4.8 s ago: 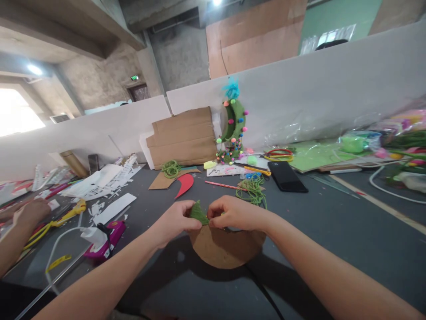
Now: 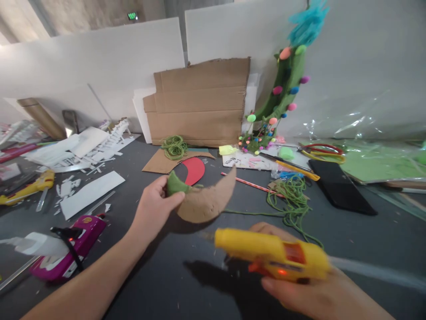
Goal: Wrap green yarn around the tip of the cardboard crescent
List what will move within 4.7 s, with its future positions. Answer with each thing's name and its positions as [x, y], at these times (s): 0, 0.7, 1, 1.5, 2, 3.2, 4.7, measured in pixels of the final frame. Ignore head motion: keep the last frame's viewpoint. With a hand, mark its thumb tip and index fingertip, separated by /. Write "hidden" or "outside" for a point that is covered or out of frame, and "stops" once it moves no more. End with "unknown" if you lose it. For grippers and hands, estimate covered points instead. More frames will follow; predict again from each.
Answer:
cardboard crescent with green yarn tip: [203, 205] [217, 227] [216, 275] [225, 279] [222, 304] [230, 305] [224, 295]
yellow hot glue gun: [276, 256] [258, 259] [219, 229] stops
loose green yarn: [290, 197] [290, 197] [290, 199] [291, 199] [293, 203] [293, 203] [298, 204]
left hand: [183, 193]/[182, 189] [188, 203]/[189, 195] [197, 233]/[202, 226] [200, 236]/[202, 231] [206, 244]/[212, 231] [220, 242]/[219, 231] [230, 259]/[214, 220]
right hand: [262, 274]/[250, 250] [250, 245]/[271, 267] [221, 239]/[214, 227] [227, 234]/[226, 246] [218, 239]/[222, 248] [226, 239]/[227, 246] [214, 232]/[223, 246]

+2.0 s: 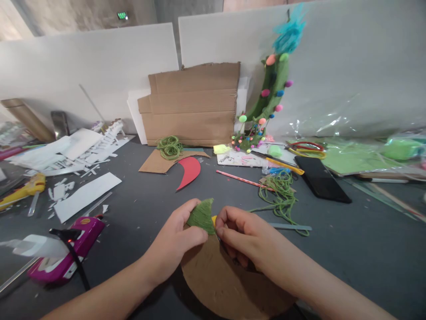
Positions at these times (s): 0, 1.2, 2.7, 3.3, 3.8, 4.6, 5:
cardboard crescent with green yarn tip: [221, 283] [228, 283] [223, 272] [210, 272] [221, 266] [220, 265] [216, 240]
loose green yarn: [281, 195] [281, 194] [283, 193] [285, 192] [283, 193] [282, 192] [287, 187]
left hand: [205, 233]/[210, 222] [217, 230]/[216, 221] [227, 242]/[212, 211] [220, 222]/[231, 205] [220, 219]/[229, 205] [219, 223]/[224, 215] [207, 205]/[206, 210]
right hand: [216, 228]/[220, 236] [223, 228]/[225, 234] [212, 220]/[221, 231] [216, 224]/[222, 235] [226, 217]/[226, 225] [222, 220]/[223, 228] [240, 215]/[233, 209]

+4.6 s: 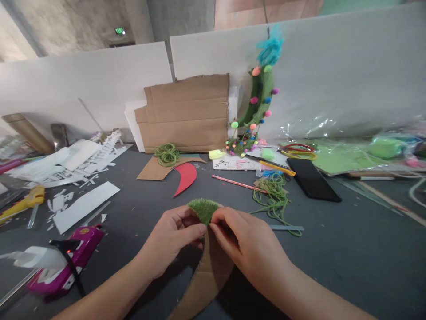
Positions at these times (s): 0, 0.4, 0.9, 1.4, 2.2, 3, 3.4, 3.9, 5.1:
cardboard crescent with green yarn tip: [212, 267] [207, 243] [189, 232] [178, 216] [205, 251] [211, 251] [209, 248] [209, 255] [209, 252]
yellow hot glue gun: [244, 249] [244, 249] [244, 249] [241, 229] [251, 231] [270, 239] [259, 246] [259, 251] [263, 247]
loose green yarn: [271, 194] [275, 189] [276, 186] [273, 192] stops
left hand: [210, 226]/[215, 218] [198, 210]/[198, 215] [180, 199]/[183, 199] [171, 192]/[172, 192] [195, 217]/[198, 211] [201, 215]/[203, 217] [202, 214]/[203, 217] [201, 214]/[198, 222] [201, 216]/[201, 220]
right hand: [213, 223]/[215, 231] [230, 218]/[223, 212] [240, 208]/[244, 211] [245, 242]/[252, 240] [234, 239]/[235, 247] [246, 244]/[242, 236] [239, 247]/[251, 257] [233, 253]/[245, 264] [239, 242]/[251, 263]

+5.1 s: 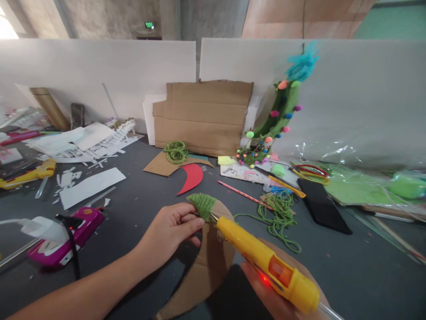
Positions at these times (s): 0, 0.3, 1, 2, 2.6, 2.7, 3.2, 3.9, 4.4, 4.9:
cardboard crescent with green yarn tip: [212, 260] [211, 252] [194, 225] [215, 283] [217, 287] [218, 287] [217, 292] [227, 310] [214, 310] [214, 304]
yellow hot glue gun: [270, 267] [287, 245] [247, 255] [234, 240] stops
left hand: [208, 221]/[206, 225] [206, 216]/[204, 220] [186, 192]/[190, 184] [213, 246]/[222, 247] [213, 248]/[226, 238] [214, 250]/[227, 240] [212, 252]/[227, 240] [218, 275]/[230, 265] [205, 277]/[229, 262] [200, 268]/[218, 255]
right hand: [245, 255]/[255, 280] [259, 243]/[256, 239] [243, 256]/[267, 288] [240, 235]/[244, 248] [240, 230]/[240, 237] [240, 230]/[239, 237] [240, 232]/[237, 239] [242, 260]/[240, 269] [237, 266]/[236, 275] [234, 260]/[236, 270]

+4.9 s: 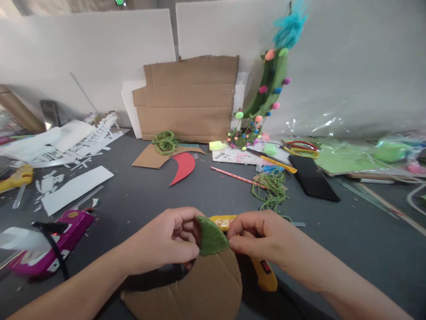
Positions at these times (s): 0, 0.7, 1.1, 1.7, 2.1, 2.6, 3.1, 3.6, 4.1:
cardboard crescent with green yarn tip: [210, 286] [201, 290] [200, 291] [192, 292] [191, 292] [202, 295] [278, 261] [318, 238] [270, 269]
loose green yarn: [270, 189] [270, 190] [269, 190] [270, 190] [271, 191] [286, 189] [330, 191] [358, 194] [323, 189]
left hand: [194, 254]/[212, 238] [194, 254]/[213, 235] [194, 255]/[212, 236] [202, 254]/[211, 239] [210, 258]/[209, 240] [221, 258]/[214, 234] [253, 230]/[251, 219] [239, 240]/[262, 221] [212, 241]/[246, 229]
right hand: [229, 241]/[232, 250] [225, 243]/[229, 255] [225, 245]/[228, 256] [219, 246]/[222, 257] [216, 243]/[220, 257] [222, 243]/[222, 255] [282, 233]/[268, 249] [285, 270]/[266, 273] [265, 235]/[268, 247]

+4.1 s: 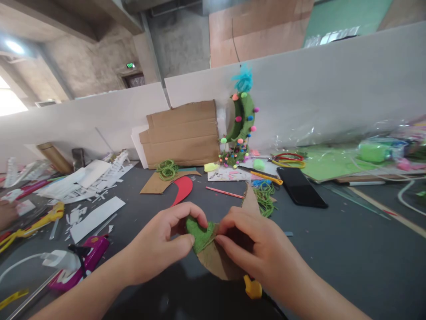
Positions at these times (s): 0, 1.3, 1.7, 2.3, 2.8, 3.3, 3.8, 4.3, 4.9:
cardboard crescent with green yarn tip: [221, 256] [223, 265] [226, 266] [187, 241] [206, 280] [199, 271] [218, 257] [208, 271] [208, 278]
loose green yarn: [263, 197] [259, 197] [262, 199] [265, 198] [262, 202] [250, 198] [250, 200] [247, 200] [245, 198]
left hand: [185, 241]/[204, 230] [207, 231]/[202, 237] [204, 226]/[204, 223] [193, 207]/[193, 200] [209, 238]/[206, 227] [201, 234]/[204, 223] [202, 227]/[207, 210] unknown
right hand: [222, 234]/[222, 242] [223, 232]/[222, 243] [221, 231]/[220, 243] [226, 216]/[230, 220] [209, 241]/[213, 242] [208, 236]/[209, 246] [210, 235]/[209, 246] [211, 240]/[207, 248] [212, 235]/[214, 243]

